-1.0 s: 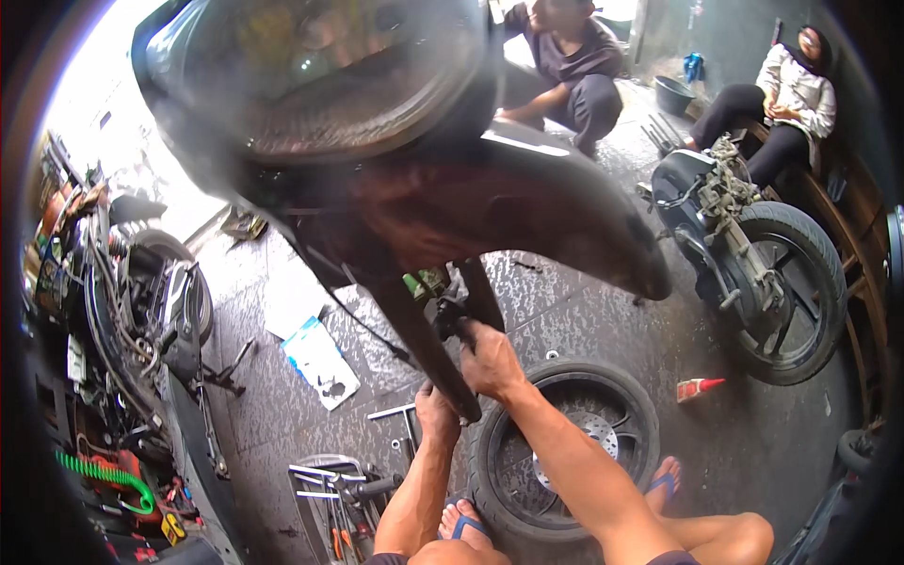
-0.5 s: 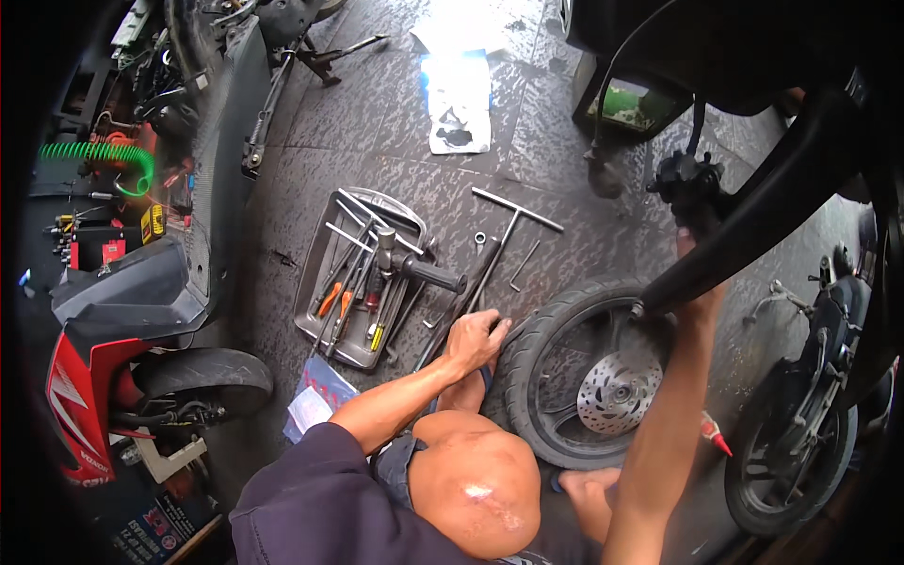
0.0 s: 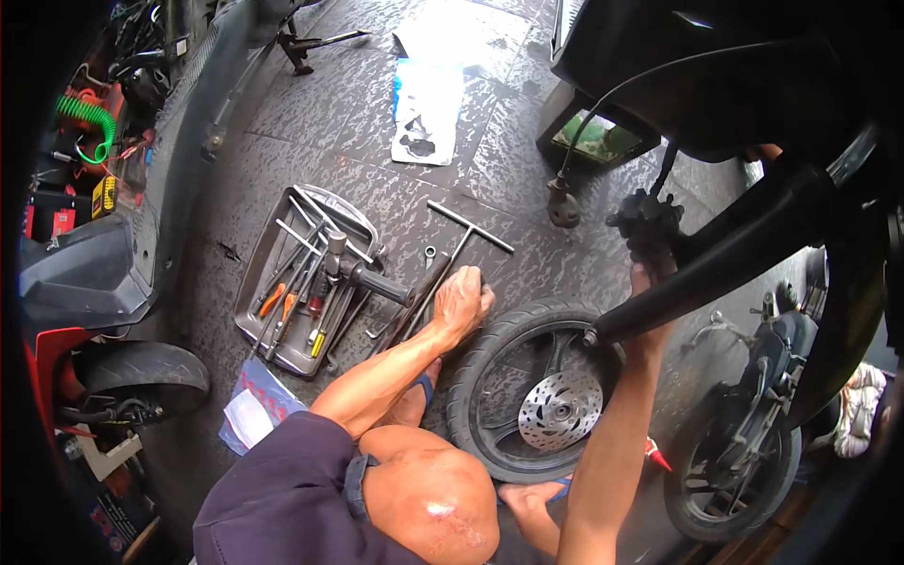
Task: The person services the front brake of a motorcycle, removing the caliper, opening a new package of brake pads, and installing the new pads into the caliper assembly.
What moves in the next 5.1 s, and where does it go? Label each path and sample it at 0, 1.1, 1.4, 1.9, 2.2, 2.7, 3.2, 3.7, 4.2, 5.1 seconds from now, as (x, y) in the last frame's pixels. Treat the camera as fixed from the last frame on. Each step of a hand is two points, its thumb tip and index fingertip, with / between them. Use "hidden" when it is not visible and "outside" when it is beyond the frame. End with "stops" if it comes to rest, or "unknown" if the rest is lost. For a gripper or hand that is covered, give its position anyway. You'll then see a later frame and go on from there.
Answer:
L-shaped metal hex key: (483, 280) (582, 232) (581, 227) (583, 230) (582, 230) stops
left hand: (485, 283)/(476, 281) (566, 233)/(562, 241) (567, 221)/(561, 223) (568, 229)/(574, 227) (568, 229)/(574, 226) (571, 225)/(568, 227) (563, 240)/(558, 270) (554, 239)/(547, 265) (572, 248)/(555, 246) (564, 247)/(546, 257)
right hand: (636, 265)/(653, 239) (627, 269)/(633, 261) (628, 266)/(637, 255) (625, 272)/(636, 254) (620, 273)/(632, 261) (624, 270)/(633, 259) (626, 274)/(637, 260) (628, 273)/(640, 249) (627, 271)/(633, 263) (628, 270)/(637, 257)

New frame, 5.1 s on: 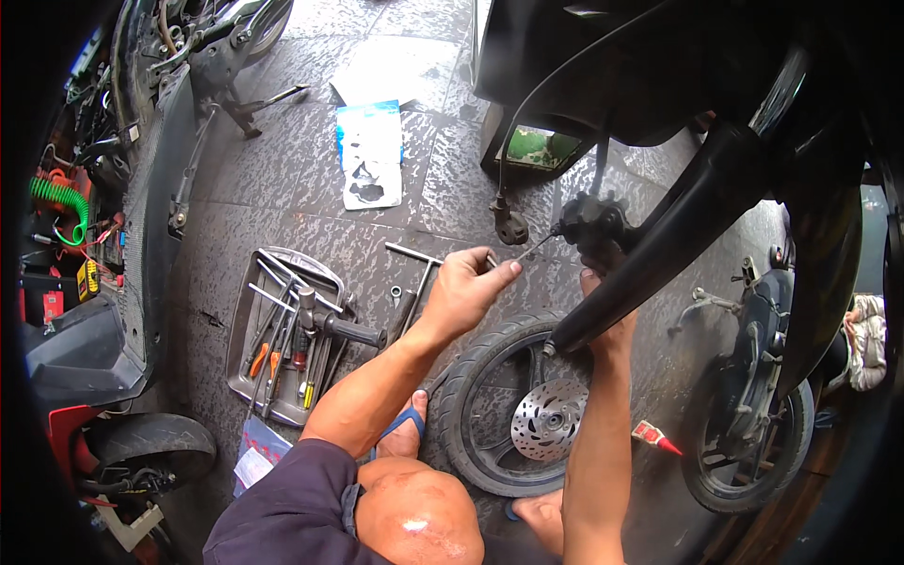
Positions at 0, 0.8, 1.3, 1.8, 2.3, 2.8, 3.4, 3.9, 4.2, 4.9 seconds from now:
L-shaped metal hex key: (525, 253) (524, 256) (526, 252) (522, 256) (524, 252) (524, 257) (528, 253) (521, 260) (506, 254) (502, 250)
left hand: (516, 266)/(500, 279) (515, 272)/(506, 272) (511, 267)/(503, 258) (511, 272)/(508, 273) (513, 260)/(494, 267) (509, 278)/(507, 260) (515, 252)/(504, 272) (504, 275)/(494, 282) (504, 258)/(485, 256) (483, 242)/(497, 256)
right hand: (585, 275)/(593, 261) (599, 284)/(606, 259) (529, 276)/(509, 269) (540, 251)/(511, 243) (536, 252)/(513, 243) (541, 254)/(520, 243) (542, 253)/(520, 241) (535, 253)/(517, 242) (515, 246)/(502, 236) (518, 242)/(498, 236)

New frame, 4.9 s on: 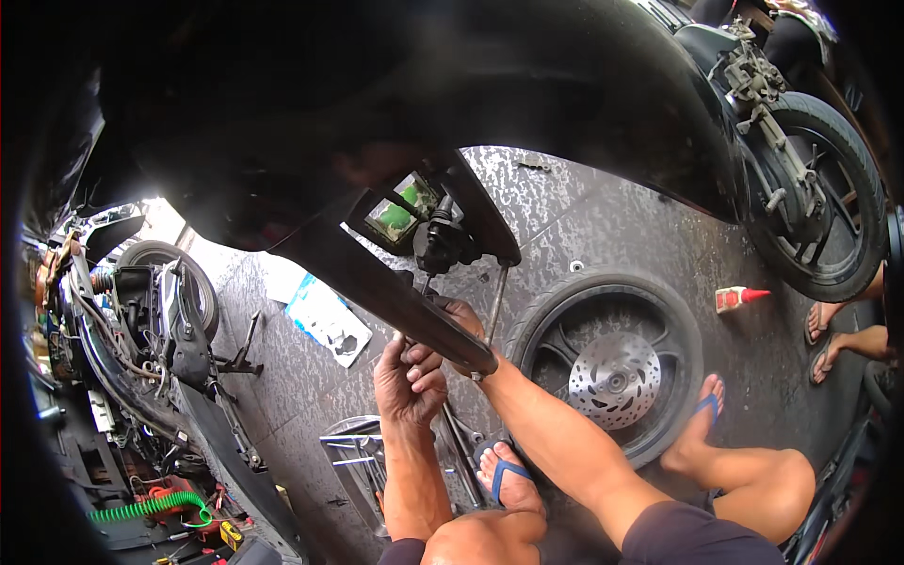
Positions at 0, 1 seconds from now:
L-shaped metal hex key: (415, 322) (438, 341)
left hand: (396, 332)/(410, 333) (432, 343)/(439, 349)
right hand: (423, 303)/(409, 313) (450, 314)/(446, 318)

